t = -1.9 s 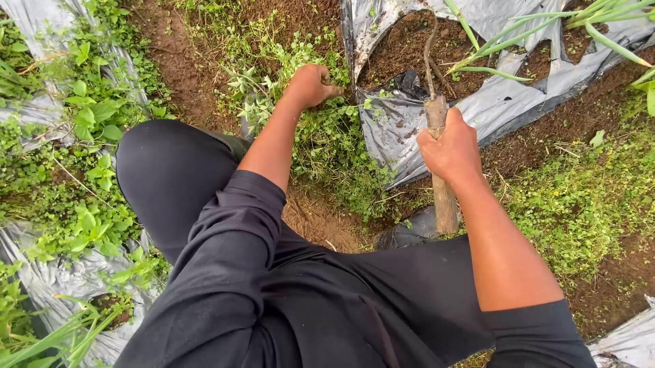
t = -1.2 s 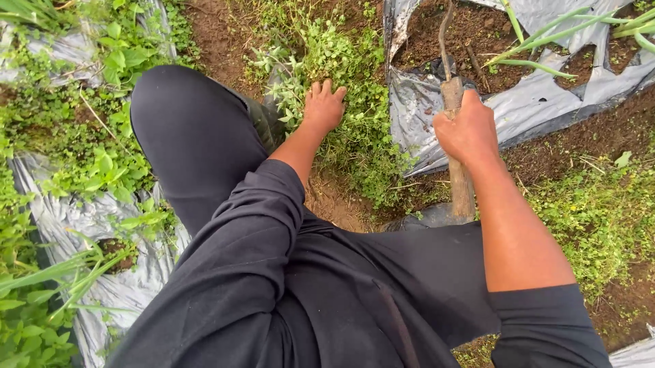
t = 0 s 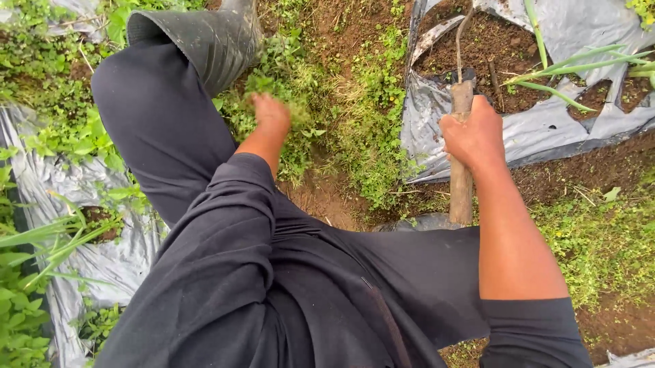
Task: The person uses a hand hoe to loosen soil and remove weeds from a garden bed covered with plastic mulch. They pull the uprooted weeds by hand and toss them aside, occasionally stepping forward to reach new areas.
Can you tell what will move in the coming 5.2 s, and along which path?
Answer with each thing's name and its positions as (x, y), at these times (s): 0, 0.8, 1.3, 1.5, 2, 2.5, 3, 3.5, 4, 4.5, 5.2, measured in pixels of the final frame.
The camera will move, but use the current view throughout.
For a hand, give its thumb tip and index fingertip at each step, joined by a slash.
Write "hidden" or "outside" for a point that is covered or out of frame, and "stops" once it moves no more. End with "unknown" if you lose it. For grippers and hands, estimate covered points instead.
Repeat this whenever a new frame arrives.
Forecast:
hand hoe with wooden handle: (462, 96) (450, 107) (451, 104) (454, 109) (476, 123) (472, 143) (459, 94) (442, 36) (470, 53) stops
bunch of leafy green weeds: (272, 97) (251, 104) (251, 104) (251, 104) (251, 104) hidden hidden hidden hidden hidden hidden
left hand: (275, 126)/(273, 118) (322, 84)/(339, 55) (288, 114)/(279, 113) (317, 111)/(309, 100) (321, 97)/(313, 95) (348, 92)/(344, 86) (375, 55)/(378, 47) (398, 57)/(402, 26) (410, 51)/(414, 21) (406, 56)/(406, 30) (406, 40)/(412, 37)
right hand: (453, 121)/(460, 117) (436, 131)/(444, 130) (440, 128)/(447, 124) (441, 133)/(451, 125) (460, 142)/(474, 133) (458, 162)/(468, 153) (440, 110)/(451, 105) (435, 63)/(440, 53) (459, 78)/(472, 70) (458, 77)/(470, 71) (458, 79)/(480, 68)

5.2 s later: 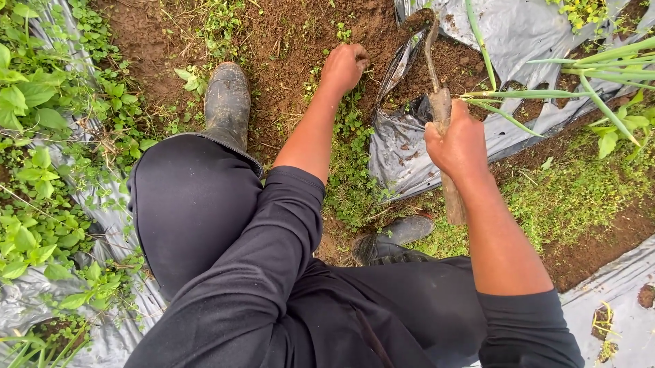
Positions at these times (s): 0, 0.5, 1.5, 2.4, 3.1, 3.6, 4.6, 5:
hand hoe with wooden handle: (440, 102) (440, 102) (434, 111) (471, 133) (510, 156) (505, 157) (420, 102) (412, 103)
small weed sprig: (365, 64) (363, 69) (349, 61) (357, 65) hidden hidden hidden hidden
left hand: (363, 66)/(368, 62) (361, 79)/(366, 72) (340, 62)/(345, 51) (346, 57)/(353, 50) (421, 80)/(430, 67) (405, 66)/(412, 47) (354, 69)/(353, 64) (342, 69)/(346, 65)
right hand: (429, 128)/(447, 112) (428, 127)/(442, 119) (421, 132)/(438, 118) (457, 160)/(461, 147) (489, 178)/(492, 174) (487, 178)/(491, 178) (408, 121)/(414, 120) (403, 119)/(415, 114)

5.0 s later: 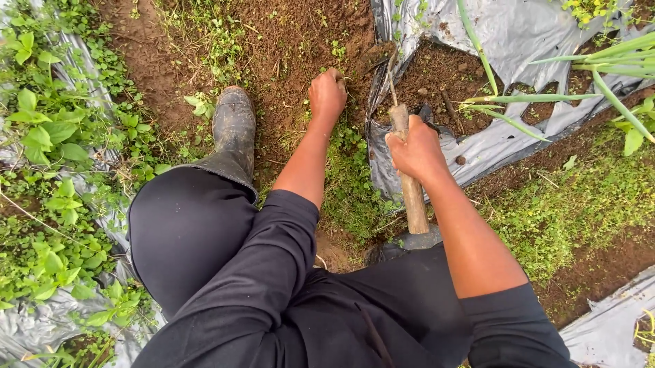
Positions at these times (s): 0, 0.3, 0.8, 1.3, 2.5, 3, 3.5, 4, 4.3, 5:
left hand: (336, 85)/(340, 80) (332, 86)/(328, 71) (336, 80)/(339, 72) (323, 83)/(323, 81) (335, 83)/(334, 76) (316, 95)/(312, 80) (319, 93)/(335, 80) (334, 85)/(338, 73) (319, 93)/(339, 75) (329, 82)/(329, 77)

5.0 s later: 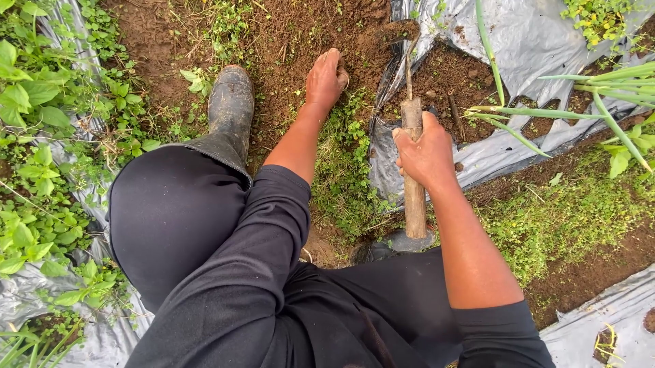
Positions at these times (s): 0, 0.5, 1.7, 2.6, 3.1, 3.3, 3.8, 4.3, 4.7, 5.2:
hand hoe with wooden handle: (411, 113) (410, 114) (409, 122) (396, 140) (380, 122) (382, 129) (382, 129) (375, 143) (374, 133) (378, 116)
left hand: (337, 73)/(339, 68) (342, 69)/(337, 70) (285, 100)/(276, 72) (338, 124)/(336, 116) (337, 117)/(336, 121) (334, 118)/(336, 123) (332, 120)/(334, 121) (333, 125)/(325, 113) (331, 131)/(318, 120) (327, 142)/(324, 143)
right hand: (399, 131)/(405, 131) (398, 132)/(414, 118) (398, 142)/(419, 120) (386, 157)/(396, 148) (371, 147)/(387, 129) (382, 148)/(395, 131) (375, 151)/(389, 138) (375, 161)/(388, 144) (372, 153)/(386, 138) (370, 137)/(380, 131)

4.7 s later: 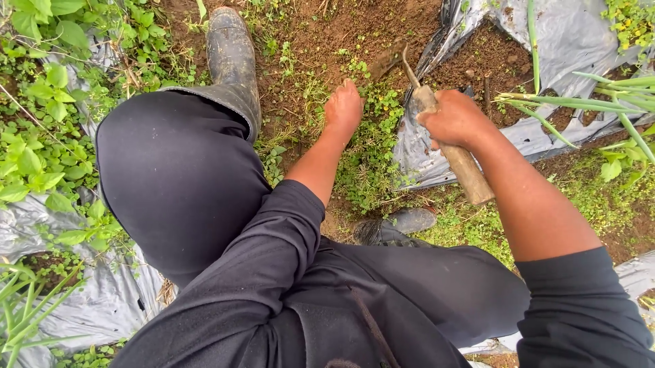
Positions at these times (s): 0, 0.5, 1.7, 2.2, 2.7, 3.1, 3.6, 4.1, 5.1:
hand hoe with wooden handle: (426, 99) (432, 83) (421, 104) (432, 85) (396, 95) (402, 98) (402, 96) (395, 95) (393, 136)
left hand: (359, 100)/(346, 87) (354, 110)/(350, 112) (365, 99)/(365, 98) (347, 103)/(346, 99) (355, 115)/(344, 109) (351, 123)/(347, 118) (348, 125)/(349, 121) stops
right hand: (423, 119)/(434, 107) (420, 104)/(428, 100) (416, 133)/(433, 114) (428, 111)/(439, 98) (396, 109)/(408, 102) (395, 114)/(405, 109) (383, 120)/(397, 115) (387, 112)/(396, 109) (391, 150)/(398, 143)

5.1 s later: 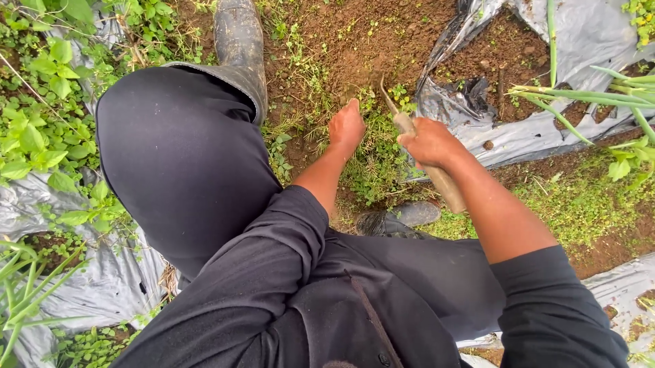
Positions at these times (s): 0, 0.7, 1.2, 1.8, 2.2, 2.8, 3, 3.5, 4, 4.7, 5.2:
hand hoe with wooden handle: (404, 125) (411, 127) (395, 166) (408, 151) (394, 157) (375, 149) (392, 113) (414, 136) (417, 142) (414, 153) (392, 188)
clump of thin grassy weeds: hidden (368, 144) (368, 144) (368, 144) (357, 138) (359, 158) (364, 149) (366, 141) (330, 143) (323, 144) (308, 156)
left hand: (353, 117)/(357, 112) (352, 121)/(356, 117) (346, 134)/(347, 128) (381, 129)/(344, 109) (355, 146)/(350, 151) (353, 158)/(352, 168) (355, 158)/(354, 168) (355, 146)/(338, 131) (368, 130)/(360, 124) (359, 133)/(359, 134) (342, 153)/(345, 149)
right hand: (401, 139)/(409, 133) (404, 147)/(411, 140) (396, 183)/(401, 172) (401, 173)/(410, 163) (390, 171)/(396, 163) (375, 164)/(380, 158) (386, 129)/(392, 121) (408, 156)/(413, 145) (412, 165)/(421, 153) (408, 172)/(414, 165) (393, 203)/(398, 197)

